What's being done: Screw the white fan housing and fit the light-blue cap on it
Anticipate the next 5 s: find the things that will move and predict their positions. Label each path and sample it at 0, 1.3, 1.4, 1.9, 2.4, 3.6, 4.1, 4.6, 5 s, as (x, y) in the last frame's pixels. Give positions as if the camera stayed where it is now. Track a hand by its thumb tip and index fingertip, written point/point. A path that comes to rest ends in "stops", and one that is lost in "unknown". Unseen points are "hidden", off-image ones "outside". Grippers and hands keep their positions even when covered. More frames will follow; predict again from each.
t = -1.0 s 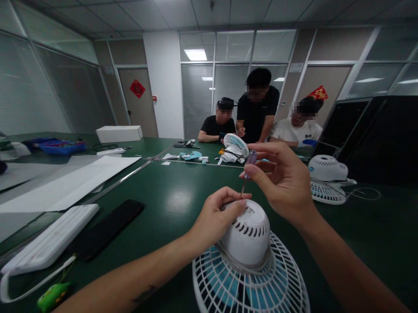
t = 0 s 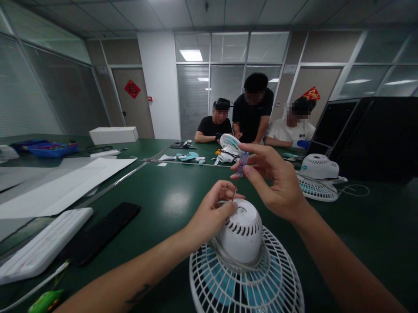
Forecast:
purple-handled screwdriver: (239, 175) (301, 243) stops
light-blue round cap: hidden (360, 274) (368, 265) (255, 194) (241, 208) (249, 205) (246, 210) stops
left hand: (240, 206)/(237, 193) (238, 206)/(245, 198) (236, 206)/(246, 200) (235, 194)/(241, 190) (246, 202)/(253, 198) (261, 210)/(244, 207) (250, 216)/(264, 205) (254, 222)/(273, 207) (255, 222)/(272, 211)
right hand: (242, 169)/(236, 149) (346, 272)/(329, 244) (350, 258)/(337, 232) (246, 198)/(244, 191) (253, 217)/(241, 207) (250, 241)/(241, 200) (250, 246)/(242, 201) stops

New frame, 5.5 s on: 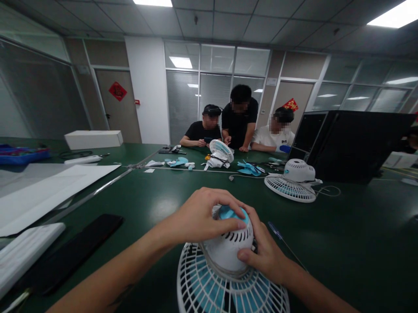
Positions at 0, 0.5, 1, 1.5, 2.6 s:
left hand: (244, 224)/(249, 219) (243, 221)/(252, 211) (239, 215)/(255, 214) (238, 212)/(248, 205) (236, 195)/(249, 199)
right hand: (239, 253)/(232, 204) (239, 251)/(232, 204) (239, 254)/(232, 207) (238, 254)/(231, 206) (280, 239)/(278, 236)

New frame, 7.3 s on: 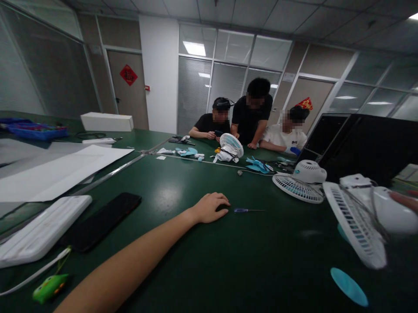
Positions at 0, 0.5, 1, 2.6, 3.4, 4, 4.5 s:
white fan with blue blades: hidden (334, 207) (313, 212) (256, 231) (258, 232) (259, 242) (259, 244)
left hand: (227, 212)/(231, 207) (228, 212)/(231, 207) (227, 211)/(231, 207) (225, 203)/(230, 206) (226, 184)/(235, 187) (253, 244)/(263, 204) (256, 245)/(263, 203)

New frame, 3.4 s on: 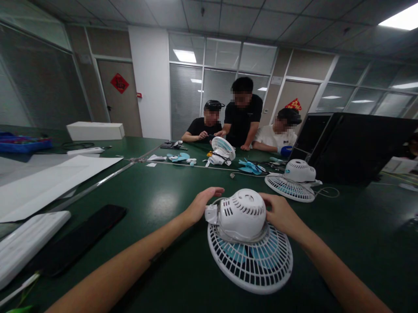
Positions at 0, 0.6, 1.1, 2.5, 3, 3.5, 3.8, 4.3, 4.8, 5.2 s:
purple-handled screwdriver: hidden hidden hidden hidden hidden hidden hidden (252, 173) (233, 178) (232, 175)
white fan with blue blades: (248, 237) (243, 250) (243, 251) (243, 257) (242, 255) (240, 255) (240, 255) (242, 255) (244, 253) (245, 253)
left hand: (214, 188)/(225, 191) (237, 252)/(248, 208) (240, 253)/(249, 207) (242, 253)/(253, 214) (241, 257)/(250, 210) (239, 255)/(249, 212) (241, 257)/(251, 211) (243, 255)/(250, 209) (245, 257)/(255, 205) (250, 255)/(255, 211)
right hand: (254, 209)/(244, 199) (243, 177)/(239, 160) (246, 195)/(240, 169) (231, 210)/(219, 186) (242, 180)/(238, 177) (235, 212)/(234, 210) (247, 203)/(246, 201) (249, 175)/(249, 171) (234, 185)/(232, 157) (234, 173)/(234, 167)

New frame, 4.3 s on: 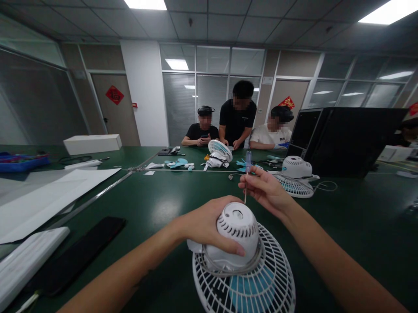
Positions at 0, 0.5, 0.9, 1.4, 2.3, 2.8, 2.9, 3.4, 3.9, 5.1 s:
purple-handled screwdriver: (248, 174) (235, 178) (234, 176) (233, 180) (232, 181) (236, 184) (234, 185) (231, 185) (224, 186) (223, 188)
left hand: (242, 257)/(247, 210) (244, 258)/(252, 205) (248, 256)/(251, 212) (246, 258)/(250, 213) (241, 212)/(251, 213) (242, 204)/(243, 204) (239, 203)/(237, 203) (234, 206)/(243, 213) (234, 209)/(234, 221) (236, 215)/(221, 214)
right hand: (243, 176)/(244, 172) (227, 187)/(225, 160) (226, 175)/(227, 170) (226, 180)/(227, 175) (227, 188)/(226, 154) (235, 175)/(235, 161) (234, 176)/(230, 159) (223, 177)/(217, 151) (218, 181)/(214, 155) (222, 175)/(219, 180)

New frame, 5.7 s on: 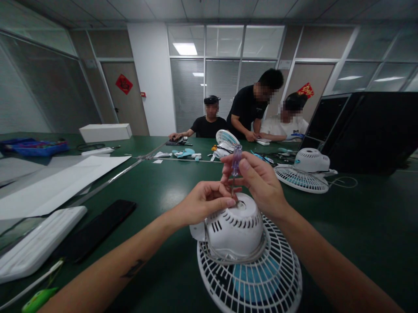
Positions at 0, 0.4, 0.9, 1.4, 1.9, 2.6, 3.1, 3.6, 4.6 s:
purple-handled screwdriver: (234, 176) (235, 175) (237, 176) (236, 173) (259, 163) (300, 239) (295, 237) (295, 237) hidden
light-blue round cap: (369, 282) (369, 282) (369, 282) (369, 282) (369, 282) (369, 282) hidden hidden (278, 182)
left hand: (240, 205)/(231, 207) (240, 206)/(233, 206) (239, 203)/(236, 206) (238, 204)/(236, 206) (233, 209)/(247, 194) (233, 210)/(248, 196) (232, 209)/(248, 195) (234, 209)/(248, 195) (251, 247)/(252, 198)
right hand: (237, 159)/(224, 165) (239, 158)/(229, 163) (238, 158)/(232, 162) (231, 164)/(237, 131) (253, 147)/(268, 124) (287, 219)/(283, 211) unknown

